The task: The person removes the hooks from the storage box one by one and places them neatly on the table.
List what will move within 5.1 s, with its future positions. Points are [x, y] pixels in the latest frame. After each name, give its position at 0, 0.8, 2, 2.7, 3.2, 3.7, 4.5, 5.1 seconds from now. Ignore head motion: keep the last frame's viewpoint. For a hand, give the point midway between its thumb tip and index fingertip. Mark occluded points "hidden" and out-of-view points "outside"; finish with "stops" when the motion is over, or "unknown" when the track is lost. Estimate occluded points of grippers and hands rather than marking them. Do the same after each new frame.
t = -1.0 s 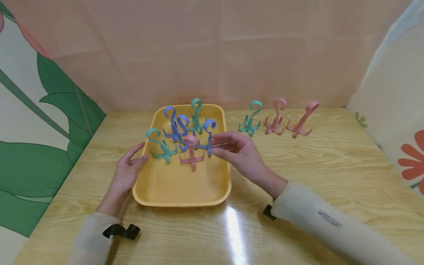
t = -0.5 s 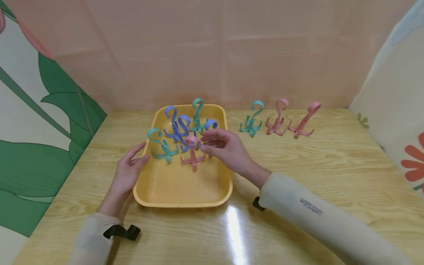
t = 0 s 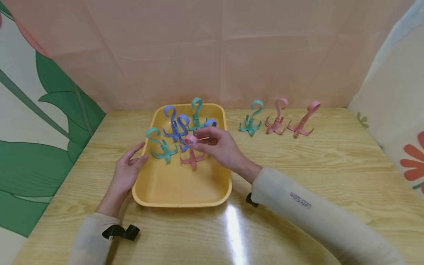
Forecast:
pink plastic hook: [191, 152] [192, 152] [200, 150] [219, 145] [251, 139] [281, 142] [322, 139] [338, 136]
right hand: [201, 140] [199, 142] [208, 139] [231, 131] [269, 126] [304, 128] [349, 124] [365, 121]

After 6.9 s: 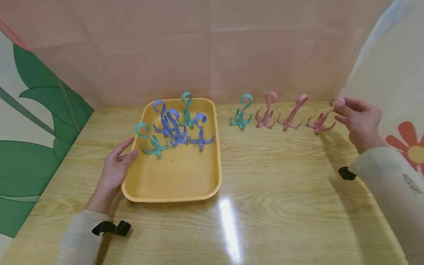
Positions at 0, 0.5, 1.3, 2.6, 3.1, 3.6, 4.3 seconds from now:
right hand: [346, 99] [344, 101] [355, 101] [274, 132] [246, 134] [229, 125] [215, 114]

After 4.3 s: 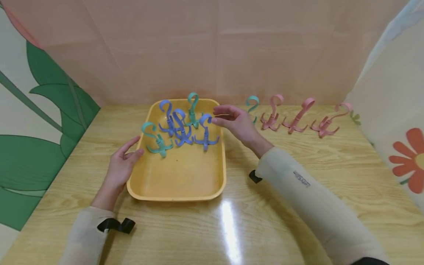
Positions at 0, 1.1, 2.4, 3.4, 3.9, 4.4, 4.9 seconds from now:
blue plastic hook: [206, 133] [207, 134] [205, 133] [228, 131] [240, 131] [244, 132] [239, 133]
right hand: [221, 115] [213, 117] [210, 117] [235, 110] [249, 111] [253, 112] [248, 116]

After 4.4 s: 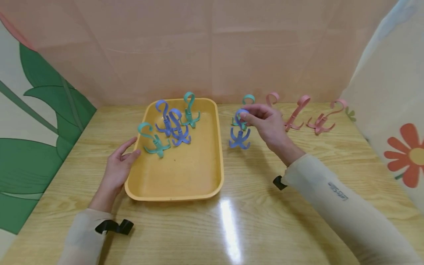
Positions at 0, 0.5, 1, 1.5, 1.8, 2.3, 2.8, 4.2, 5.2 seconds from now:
right hand: [249, 111] [245, 115] [243, 114] [244, 114] [246, 111] [244, 102] [218, 106] [185, 104] [181, 113]

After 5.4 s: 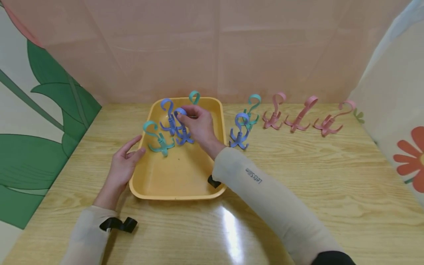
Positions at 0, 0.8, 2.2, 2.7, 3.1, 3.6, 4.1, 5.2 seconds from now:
blue plastic hook: [184, 128] [179, 128] [216, 136] [241, 144] [264, 143] [278, 141] [280, 137] [269, 137]
right hand: [186, 113] [181, 113] [223, 117] [252, 126] [279, 126] [293, 125] [295, 122] [283, 121]

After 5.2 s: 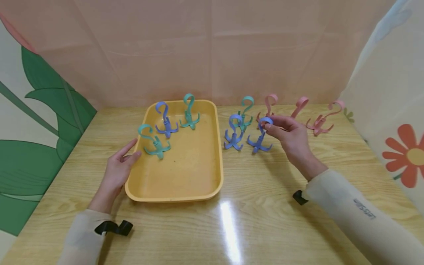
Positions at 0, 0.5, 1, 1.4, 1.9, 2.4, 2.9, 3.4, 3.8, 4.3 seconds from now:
right hand: [275, 121] [275, 122] [282, 115] [265, 115] [224, 116] [190, 115] [167, 117] [159, 122] [154, 125] [153, 130]

